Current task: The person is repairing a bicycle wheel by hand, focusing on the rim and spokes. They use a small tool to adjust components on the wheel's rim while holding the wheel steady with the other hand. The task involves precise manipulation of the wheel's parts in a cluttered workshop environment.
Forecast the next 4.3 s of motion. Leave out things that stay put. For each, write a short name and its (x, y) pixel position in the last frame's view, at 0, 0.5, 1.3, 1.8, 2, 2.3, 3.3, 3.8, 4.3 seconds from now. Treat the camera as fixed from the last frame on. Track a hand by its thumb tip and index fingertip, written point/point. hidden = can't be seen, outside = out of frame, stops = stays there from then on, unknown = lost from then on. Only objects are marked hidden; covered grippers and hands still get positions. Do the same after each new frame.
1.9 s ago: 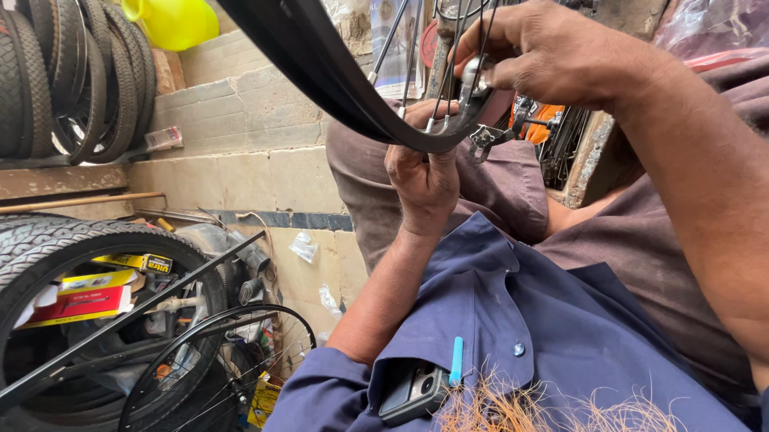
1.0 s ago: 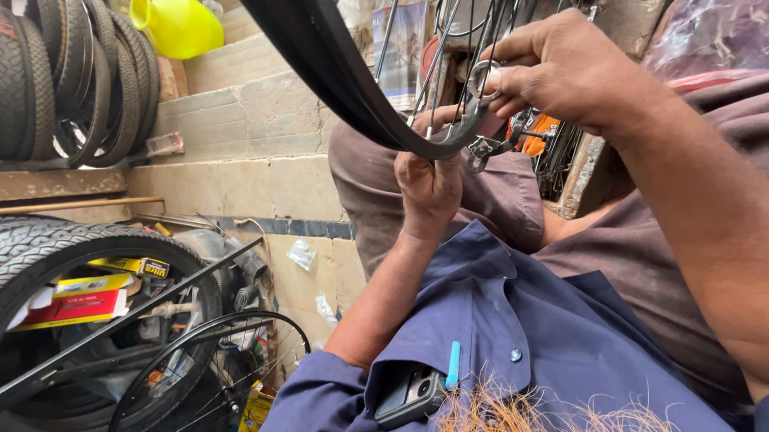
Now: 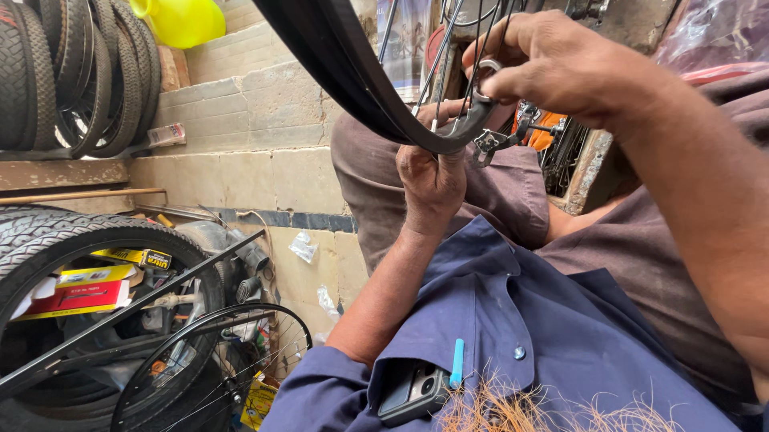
black spoked bicycle wheel: (373, 102) (381, 106) (372, 103) (364, 93) (373, 93) (369, 92) (366, 97) (391, 103) (364, 97)
small round metal spoke wrench: (485, 79) (526, 36) (488, 68) (486, 75) (508, 43) (512, 44) (493, 75) (500, 66) (488, 73)
right hand: (479, 91)/(465, 64) (529, 37)/(503, 17) (483, 87)/(489, 80) (485, 80)/(466, 61) (519, 40)/(512, 7) (520, 42)/(517, 16) (505, 82)/(483, 69) (503, 80)/(498, 60) (490, 75)/(476, 53)

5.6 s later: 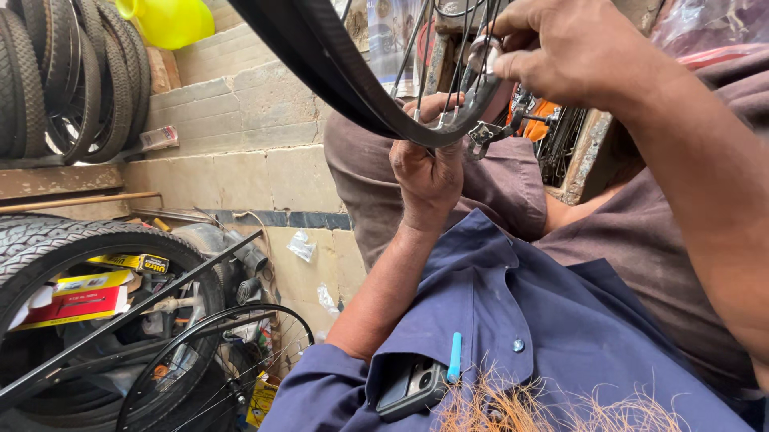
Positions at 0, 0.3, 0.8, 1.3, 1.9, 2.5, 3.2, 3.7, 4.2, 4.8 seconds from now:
black spoked bicycle wheel: (358, 96) (358, 96) (367, 96) (377, 99) (367, 97) (363, 95) (359, 98) (359, 90) (367, 91) (379, 92)
small round metal spoke wrench: (484, 56) (485, 43) (493, 58) (495, 58) (494, 64) (518, 28) (491, 59) (485, 54) (511, 22) (504, 49)
right hand: (501, 67)/(499, 30) (498, 37)/(488, 18) (500, 62)/(499, 36) (502, 57)/(496, 39) (488, 65)/(481, 45) (530, 26)/(515, 20) (488, 80)/(509, 46) (494, 65)/(496, 31) (517, 21)/outside (505, 56)/(519, 29)

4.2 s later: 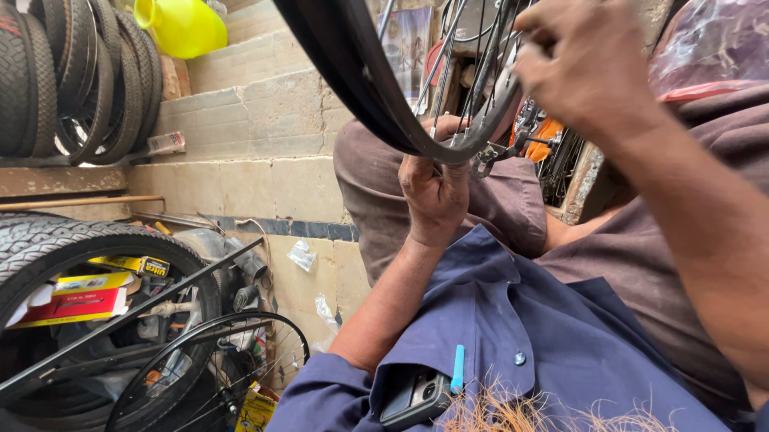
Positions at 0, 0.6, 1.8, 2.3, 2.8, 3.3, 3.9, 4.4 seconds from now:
black spoked bicycle wheel: (380, 108) (391, 110) (368, 111) (369, 112) (387, 114) (381, 113) (408, 85) (376, 55)
small round metal spoke wrench: (518, 50) (509, 74) (513, 54) (496, 79) (493, 83) (521, 62) (510, 78) (512, 70)
right hand: (523, 49)/(522, 21) (510, 81)/(524, 57) (513, 46)/(519, 19) (505, 70)/(493, 61) (498, 95)/(475, 68) (535, 63)/(523, 48) (521, 90)/(496, 68) (504, 87)/(521, 67)

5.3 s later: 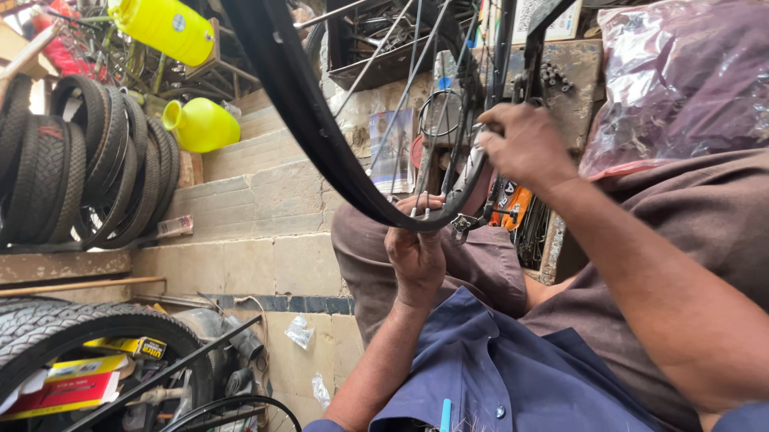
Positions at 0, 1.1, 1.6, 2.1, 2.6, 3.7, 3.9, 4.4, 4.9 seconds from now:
black spoked bicycle wheel: (327, 150) (347, 173) (355, 177) (354, 180) (354, 180) (339, 171) (335, 167) (330, 159) (320, 156)
small round metal spoke wrench: (483, 136) (468, 161) (466, 164) (467, 161) (486, 150) (466, 168) (485, 119) (474, 158) (461, 162)
left hand: (435, 220)/(435, 203) (447, 221)/(451, 205) (440, 221)/(443, 202) (443, 215)/(445, 202) (451, 217)/(449, 195) (441, 220)/(443, 205) (440, 221)/(439, 204) (442, 217)/(443, 203) (436, 220)/(437, 207)
right hand: (483, 137)/(486, 121) (474, 161)/(468, 140) (476, 160)/(462, 153) (476, 158)/(470, 148) (486, 145)/(484, 126) (475, 163)/(463, 150) (486, 122)/(490, 103) (469, 170)/(492, 159) (483, 156)/(464, 146)

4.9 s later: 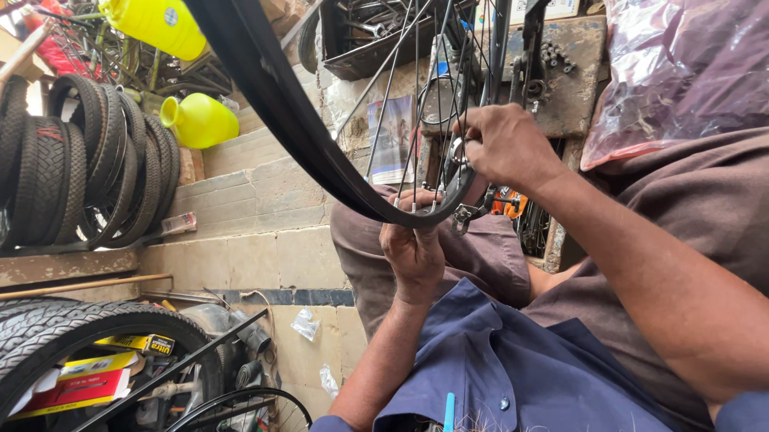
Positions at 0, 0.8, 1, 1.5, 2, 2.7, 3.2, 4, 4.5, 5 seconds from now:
black spoked bicycle wheel: (315, 150) (333, 156) (332, 157) (338, 157) (331, 158) (349, 163) (352, 162) (343, 159) (349, 162) (337, 162)
small round metal spoke wrench: (460, 150) (479, 137) (476, 140) (454, 168) (484, 125) (474, 139) (471, 138) (465, 150) (464, 150) (469, 146)
right hand: (482, 144)/(464, 133) (471, 148)/(493, 129) (481, 142)/(481, 133) (460, 162)/(465, 152) (487, 128)/(475, 114) (484, 167)/(489, 150) (462, 151)/(484, 137) (478, 151)/(460, 139) (466, 153)/(449, 135) (482, 136)/(465, 126)

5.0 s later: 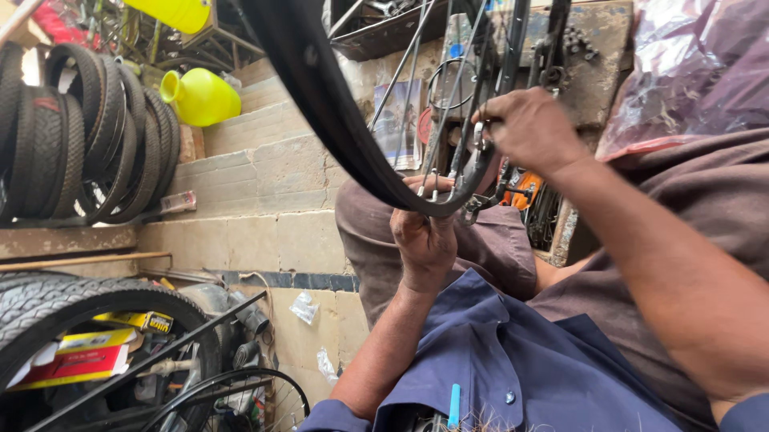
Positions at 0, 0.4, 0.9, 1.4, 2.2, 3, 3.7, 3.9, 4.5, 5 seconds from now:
black spoked bicycle wheel: (346, 144) (340, 146) (360, 148) (341, 122) (330, 123) (326, 121) (329, 122) (328, 122) (320, 122) (329, 124)
small round metal spoke wrench: (481, 133) (499, 118) (488, 135) (474, 141) (485, 135) (484, 121) (479, 120) (486, 124) (514, 82) (487, 125)
right hand: (495, 123)/(477, 112) (506, 122)/(498, 106) (490, 155)/(505, 140) (472, 150)/(467, 141) (497, 129)/(484, 124) (501, 132)/(493, 130) (492, 124)/(484, 111) (485, 135)/(496, 118) (509, 85)/(512, 63) (476, 144)/(506, 123)

